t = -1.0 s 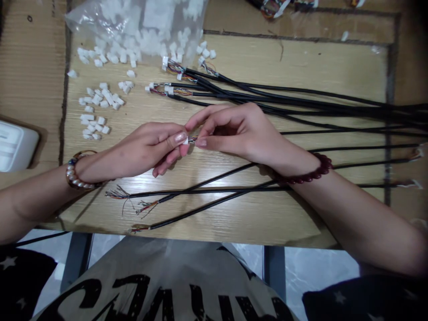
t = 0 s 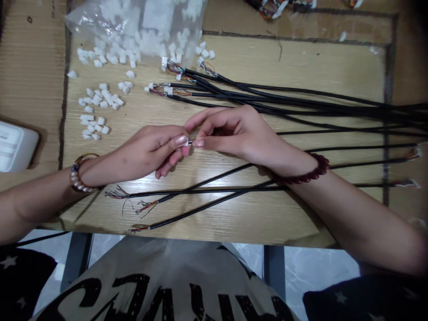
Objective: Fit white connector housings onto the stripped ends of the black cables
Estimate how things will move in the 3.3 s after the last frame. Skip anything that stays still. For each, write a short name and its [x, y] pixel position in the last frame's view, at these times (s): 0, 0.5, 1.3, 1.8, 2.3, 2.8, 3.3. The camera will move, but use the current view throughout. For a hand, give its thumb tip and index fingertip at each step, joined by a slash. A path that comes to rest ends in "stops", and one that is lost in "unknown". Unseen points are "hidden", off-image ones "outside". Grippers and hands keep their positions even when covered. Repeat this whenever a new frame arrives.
black cable with stripped ends: [304, 132] [311, 131] [360, 85] hidden hidden hidden hidden
white connector housing: [186, 142] [188, 141] [146, 51] hidden hidden hidden hidden
black cable with stripped ends: [261, 189] [261, 189] [299, 205] [313, 218] hidden [406, 179] [364, 161]
white connector housing: hidden hidden hidden hidden hidden [174, 123] [184, 126]
left hand: [196, 134]/[182, 158] [194, 136]/[182, 155] [138, 43]/[144, 50] [104, 125]/[108, 126] [102, 126]/[107, 129] [181, 122]/[174, 116] [192, 122]/[184, 122]
right hand: [191, 144]/[198, 148] [188, 141]/[195, 149] [151, 188]/[158, 186] [123, 181]/[125, 174] unknown

